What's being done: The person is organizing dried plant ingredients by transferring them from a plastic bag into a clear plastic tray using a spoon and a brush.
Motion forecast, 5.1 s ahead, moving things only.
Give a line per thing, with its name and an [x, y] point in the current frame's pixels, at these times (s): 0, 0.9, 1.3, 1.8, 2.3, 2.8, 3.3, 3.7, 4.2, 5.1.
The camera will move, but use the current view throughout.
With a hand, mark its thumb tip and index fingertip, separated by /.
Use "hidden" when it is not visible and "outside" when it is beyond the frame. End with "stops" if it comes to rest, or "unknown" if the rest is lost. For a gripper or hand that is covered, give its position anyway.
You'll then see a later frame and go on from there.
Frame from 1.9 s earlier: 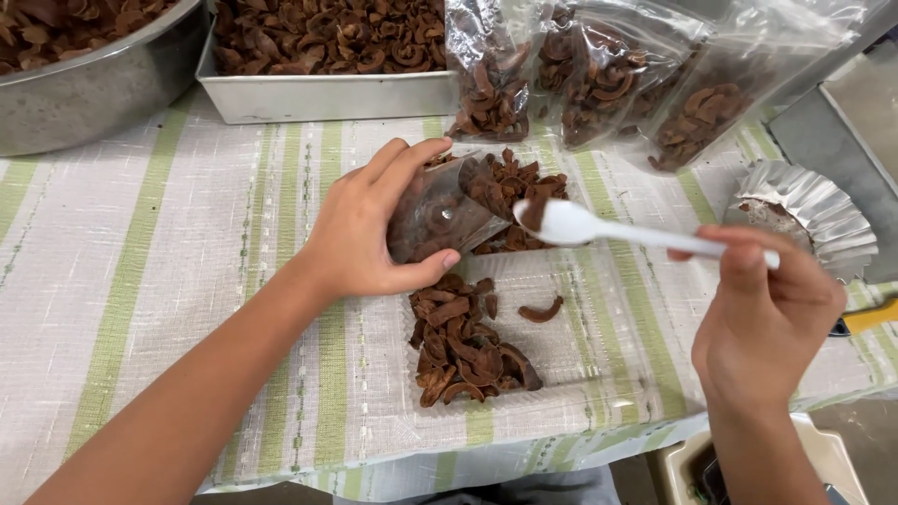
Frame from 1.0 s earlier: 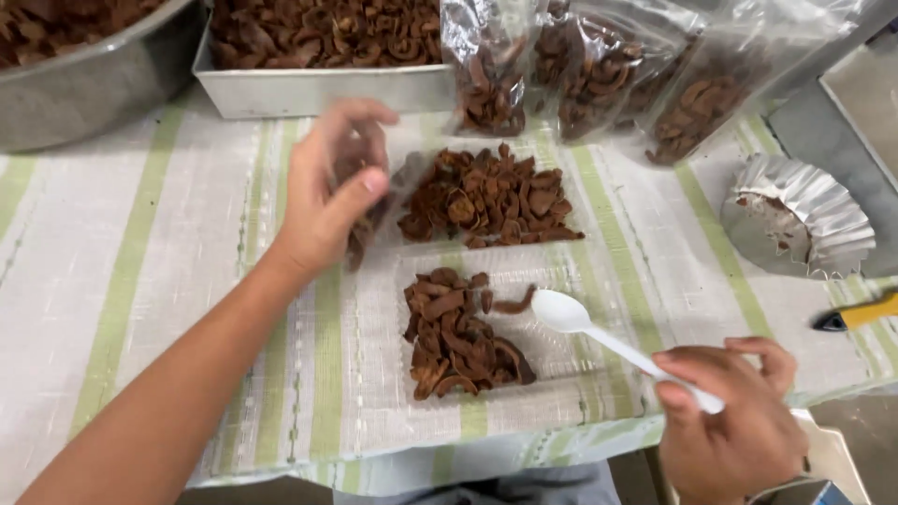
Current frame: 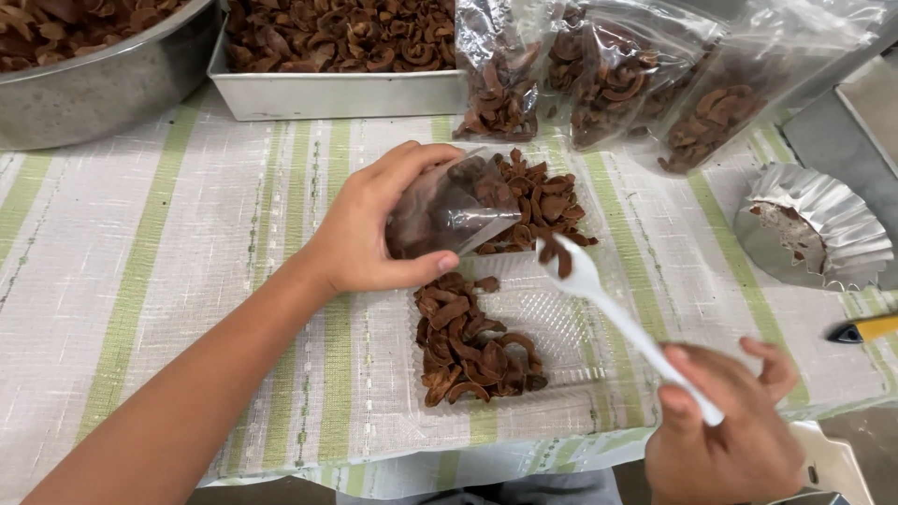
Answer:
white plastic spoon: [617, 317] [560, 320] [541, 320] [606, 302] [626, 237] [621, 366] [592, 375] [639, 332] [626, 226] [578, 342]
right hand: [662, 390]/[674, 360] [618, 356]/[590, 342] [588, 354]/[583, 321] [668, 347]/[676, 328] [695, 293]/[714, 277] [685, 394]/[722, 386] [659, 404]/[679, 410] [721, 371]/[724, 377] [692, 265]/[733, 277] [636, 380]/[657, 370]

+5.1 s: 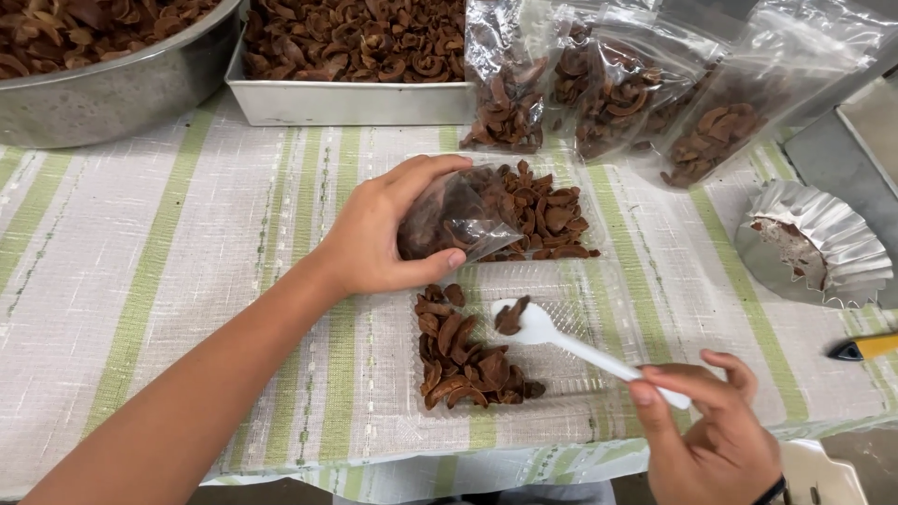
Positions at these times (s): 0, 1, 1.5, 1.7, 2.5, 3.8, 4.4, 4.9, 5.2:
white plastic spoon: [578, 348] [648, 296] [521, 325] [530, 324] [629, 226] [666, 279] [655, 341] [588, 347] [648, 350]
open clear plastic bag of dried pieces: [456, 217] [454, 216] [454, 218] [453, 219] [457, 217] [455, 218] [422, 220] [412, 211] [439, 212]
left hand: [460, 255]/[470, 168] [461, 257]/[469, 167] [461, 256]/[469, 166] [460, 255]/[468, 164] [458, 256]/[469, 165] [462, 257]/[470, 167] [420, 193]/[429, 135] [407, 185]/[428, 138] [446, 219]/[457, 166]
right hand: [634, 387]/[656, 378] [715, 330]/[748, 332] [569, 351]/[578, 342] [581, 351]/[592, 343] [689, 249]/[709, 263] [758, 302]/[774, 295] [750, 342]/[772, 335] [659, 335]/[668, 324] [761, 343]/[742, 337]

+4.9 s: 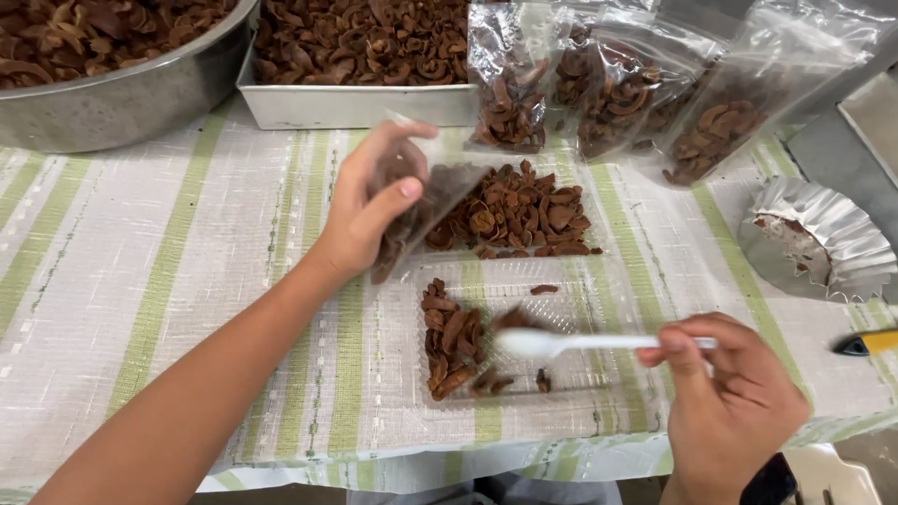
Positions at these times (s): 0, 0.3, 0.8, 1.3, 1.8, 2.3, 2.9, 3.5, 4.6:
white plastic spoon: [592, 341] [653, 344] [608, 338] [656, 267] [669, 326] [588, 319] [610, 244] [637, 340] [655, 267]
open clear plastic bag of dried pieces: [418, 208] [444, 209] [454, 211] [451, 210] [454, 212] stops
left hand: [413, 182]/[433, 137] [451, 214]/[462, 164] [461, 229]/[470, 168] [457, 230]/[472, 168] [461, 231]/[472, 171] [462, 230]/[474, 172] [460, 232]/[475, 171] [462, 235]/[474, 176] [465, 241]/[475, 178]
right hand: [663, 328]/[672, 317] [765, 336]/[747, 331] [713, 360]/[692, 348] [784, 340]/[765, 315] [828, 373]/[793, 344] [670, 350]/[658, 334] [674, 322]/[685, 296] [748, 349]/[731, 343] [753, 336]/[787, 319]

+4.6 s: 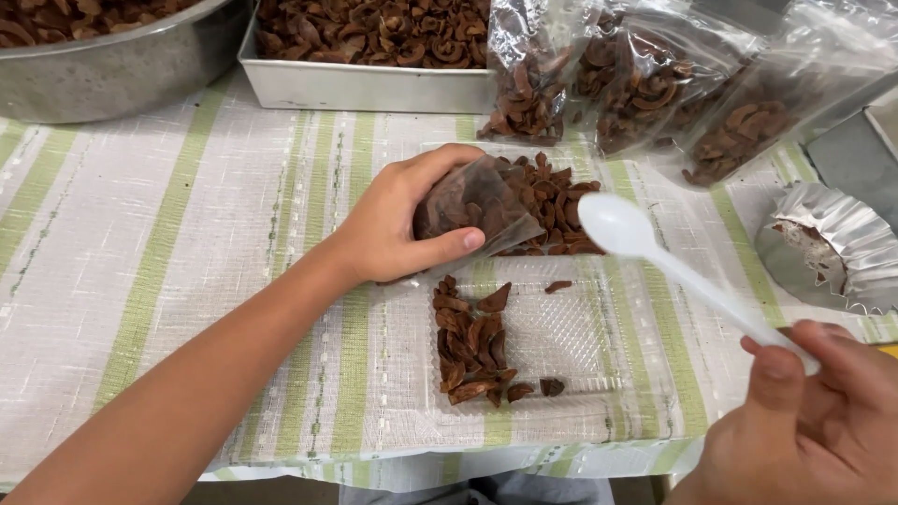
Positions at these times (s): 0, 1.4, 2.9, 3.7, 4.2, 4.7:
white plastic spoon: [681, 272] [634, 244] [600, 348] [666, 345] [618, 341] [665, 337]
left hand: [485, 237]/[495, 170] [485, 235]/[496, 167] [475, 206]/[489, 175] [475, 208]/[486, 168] [477, 210]/[488, 170] [480, 216]/[492, 170]
right hand: [786, 351]/[818, 333] [741, 302]/[753, 309] [723, 339]/[715, 341] [805, 346]/[789, 340] [734, 352]/[735, 346] [833, 339]/[818, 332]

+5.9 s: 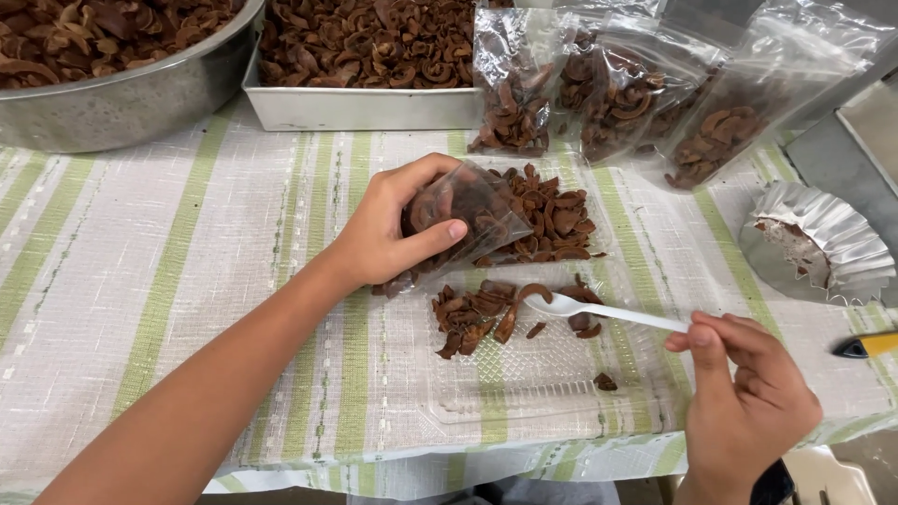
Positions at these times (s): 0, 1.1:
white plastic spoon: [603, 310] [716, 289]
right hand: [696, 319]/[699, 319] [822, 292]/[871, 293]

